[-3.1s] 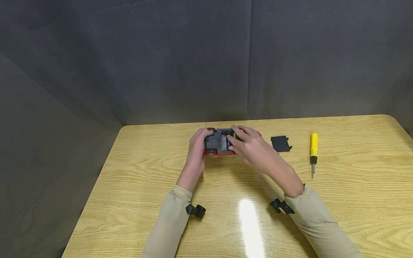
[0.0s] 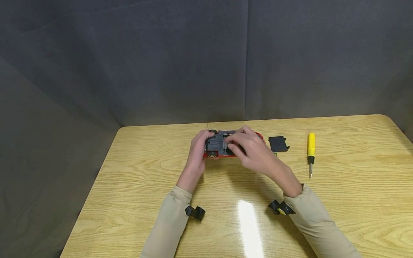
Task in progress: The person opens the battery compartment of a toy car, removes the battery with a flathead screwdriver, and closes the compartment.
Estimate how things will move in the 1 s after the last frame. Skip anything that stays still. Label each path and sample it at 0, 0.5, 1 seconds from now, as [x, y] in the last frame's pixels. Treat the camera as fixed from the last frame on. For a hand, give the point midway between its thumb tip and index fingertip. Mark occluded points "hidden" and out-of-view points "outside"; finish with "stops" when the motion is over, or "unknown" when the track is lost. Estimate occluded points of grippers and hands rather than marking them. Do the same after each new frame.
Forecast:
blue battery: [230, 143] [232, 140] [242, 132]
right hand: [227, 144] [229, 140] [241, 125]

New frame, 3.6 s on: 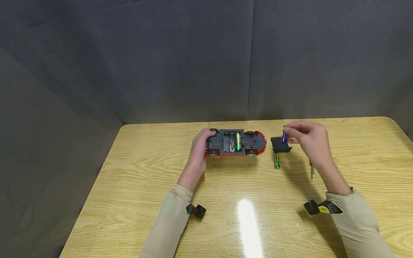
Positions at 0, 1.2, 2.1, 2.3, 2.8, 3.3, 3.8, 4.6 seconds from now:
blue battery: [285, 138] [284, 154] [283, 160] stops
right hand: [281, 128] [279, 144] [277, 151] stops

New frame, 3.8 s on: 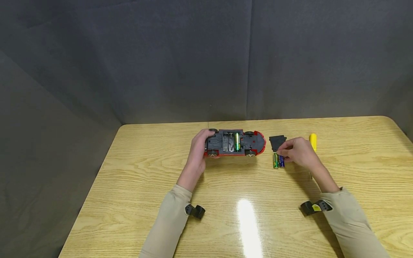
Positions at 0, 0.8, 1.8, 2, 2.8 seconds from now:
green battery: [276, 161] [271, 160] [250, 162] stops
right hand: [275, 152] [274, 152] [281, 130] [281, 127] [260, 118]

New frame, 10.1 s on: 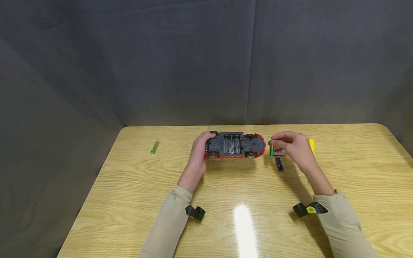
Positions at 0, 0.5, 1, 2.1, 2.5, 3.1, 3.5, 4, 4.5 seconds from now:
green battery: [272, 148] [276, 150] [279, 153] [283, 163] [280, 165] stops
right hand: [269, 139] [273, 141] [275, 143] [277, 154] [275, 156] [274, 157] [274, 156] [277, 151] [283, 143]

